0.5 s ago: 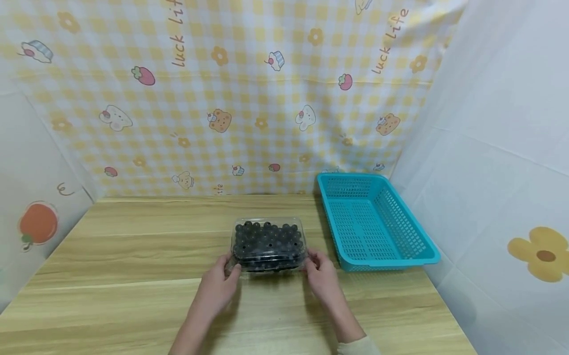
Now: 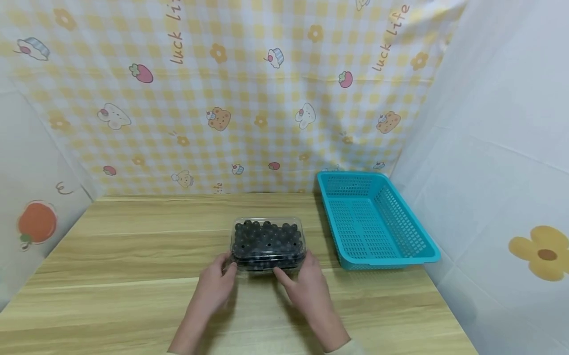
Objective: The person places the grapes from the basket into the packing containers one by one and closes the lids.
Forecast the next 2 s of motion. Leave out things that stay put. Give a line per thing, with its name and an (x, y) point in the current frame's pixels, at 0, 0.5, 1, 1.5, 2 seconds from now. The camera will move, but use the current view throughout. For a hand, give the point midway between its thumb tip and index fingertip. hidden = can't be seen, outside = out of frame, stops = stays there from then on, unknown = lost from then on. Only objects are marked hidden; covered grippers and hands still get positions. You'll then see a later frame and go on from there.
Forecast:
left hand: (228, 258) (225, 260) (225, 267) (227, 272) (228, 273)
right hand: (287, 259) (289, 263) (301, 259) (300, 263) (301, 264)

